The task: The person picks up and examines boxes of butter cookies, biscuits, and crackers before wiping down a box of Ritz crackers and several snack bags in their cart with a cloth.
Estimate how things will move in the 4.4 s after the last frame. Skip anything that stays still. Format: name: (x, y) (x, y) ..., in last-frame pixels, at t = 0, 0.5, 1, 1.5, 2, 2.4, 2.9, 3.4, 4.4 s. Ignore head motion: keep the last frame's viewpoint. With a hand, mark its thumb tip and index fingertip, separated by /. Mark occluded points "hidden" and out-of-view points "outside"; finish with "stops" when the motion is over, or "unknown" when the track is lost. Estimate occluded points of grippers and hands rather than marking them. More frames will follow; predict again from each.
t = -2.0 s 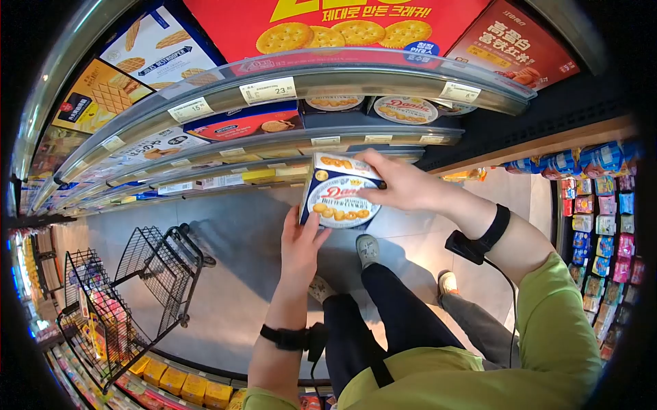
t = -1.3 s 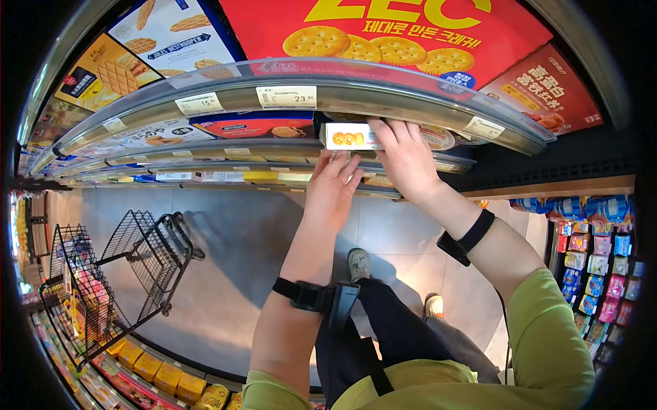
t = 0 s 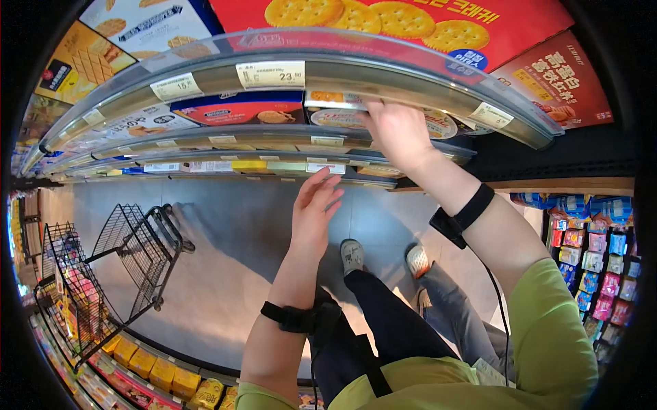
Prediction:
second blue Danisa butter cookies box: (437, 124) (437, 124) (426, 123) (417, 122) stops
left hand: (328, 185)/(326, 170) (308, 223)/(308, 209) (293, 243)/(294, 229) (311, 241)/(311, 226) (367, 184)/(367, 162) (375, 194)/(376, 175) (366, 227)/(370, 212) (338, 261)/(339, 248) outside
right hand: (360, 119)/(363, 98) (330, 111)/(325, 79) (331, 107)/(321, 77) (428, 121)/(440, 103) (435, 125)/(436, 111) (475, 127)/(475, 117) (490, 117)/(490, 109) (491, 153)/(501, 128) (212, 403)/(202, 390)

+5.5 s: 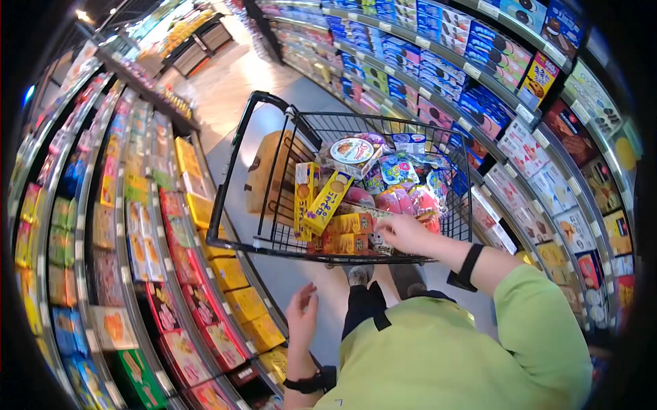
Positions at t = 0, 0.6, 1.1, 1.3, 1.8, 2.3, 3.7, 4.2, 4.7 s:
brown Danisa Choco Cashew box: (352, 153) (343, 143) (388, 179) (447, 232) (535, 395) hidden hidden hidden hidden
left hand: (313, 295)/(309, 283) (285, 210)/(289, 201) (347, 197)/(359, 183) (389, 225)/(399, 205) (504, 362)/(510, 343) (551, 386)/(552, 373) unknown
right hand: (380, 233)/(380, 230) (358, 160)/(359, 169) (430, 194)/(425, 190) (481, 237)/(474, 228) (522, 397)/(526, 378) outside unknown

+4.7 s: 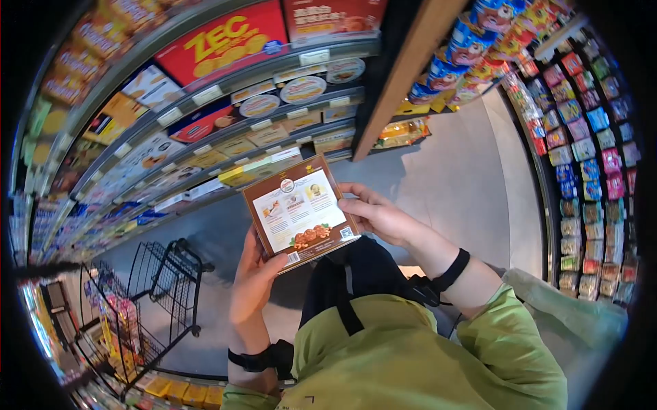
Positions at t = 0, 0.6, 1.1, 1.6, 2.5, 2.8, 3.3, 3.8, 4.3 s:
brown Danisa Choco Cashew box: (301, 213) (332, 177) (335, 166) (334, 151) (355, 92) (351, 87) (346, 81) (349, 76) (344, 79)
left hand: (282, 256)/(265, 218) (326, 194)/(314, 175) (329, 182)/(317, 165) (328, 148)/(320, 146) (348, 114)/(329, 99) (348, 108)/(328, 94) (312, 86)/(312, 70) stops
right hand: (342, 201)/(333, 191) (358, 164)/(351, 166) (359, 150)/(353, 154) (341, 174)/(335, 153) (360, 91)/(349, 78) (359, 85)/(349, 71) (358, 81)/(346, 67) (353, 74)/(344, 62) (354, 75)/(347, 66)

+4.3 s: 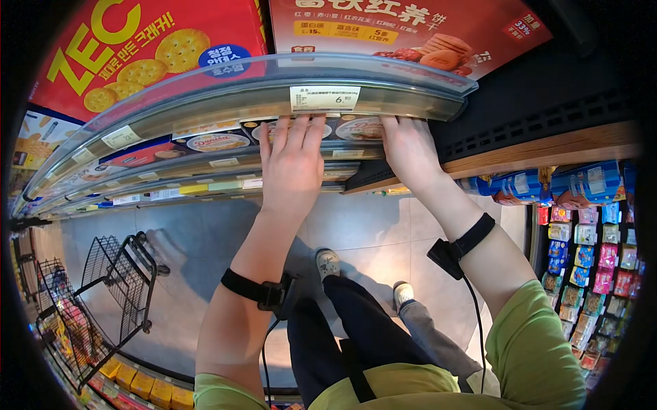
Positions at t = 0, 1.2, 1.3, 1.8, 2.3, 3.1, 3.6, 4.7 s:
left hand: (314, 147)/(319, 113) (235, 400)/(225, 388) outside/(208, 403) outside outside (64, 356)/(61, 351) unknown
right hand: (388, 133)/(382, 113) (283, 385)/(279, 380) (248, 404)/(245, 398) outside (81, 365)/(78, 359) (66, 341)/(67, 330) unknown

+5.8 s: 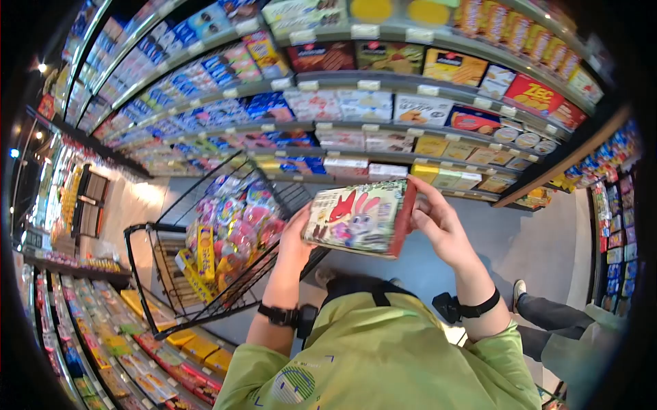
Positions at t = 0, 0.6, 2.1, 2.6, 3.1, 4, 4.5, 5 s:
biscuit box with cartoon fox and rabbit: (358, 218) (515, 179) hidden hidden hidden hidden hidden hidden
left hand: (307, 213)/(314, 201) (466, 174)/(456, 153) unknown
right hand: (412, 217)/(408, 182) (532, 201)/(538, 183) unknown

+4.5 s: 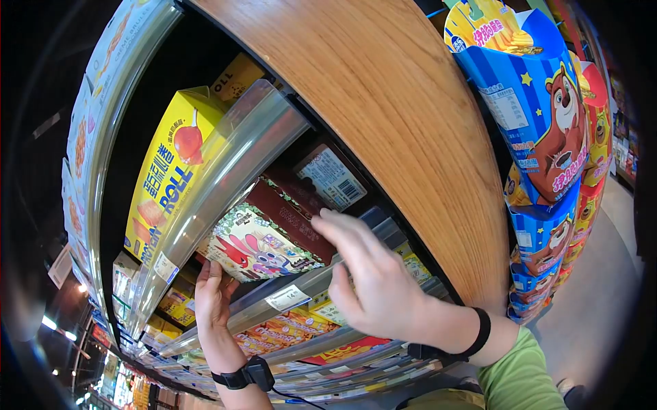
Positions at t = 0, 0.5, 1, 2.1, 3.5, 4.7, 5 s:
biscuit box with cartoon fox and rabbit: (264, 241) (261, 240) (272, 224) (287, 234) stops
red and yellow Ritz cracker box: (217, 282) (217, 282) (217, 282) (217, 282) (217, 282) (231, 274) (231, 277)
left hand: (214, 259)/(222, 250) (214, 259)/(222, 250) (226, 257)/(234, 257) (250, 263)/(251, 247) (216, 304)/(204, 288) (210, 284)/(212, 268) (204, 289)/(207, 274)
right hand: (344, 271)/(325, 219) (323, 268)/(318, 228) (350, 225)/(347, 176) (344, 262)/(332, 212) (325, 293)/(302, 252) (222, 260)/(239, 247) (229, 257)/(245, 246)

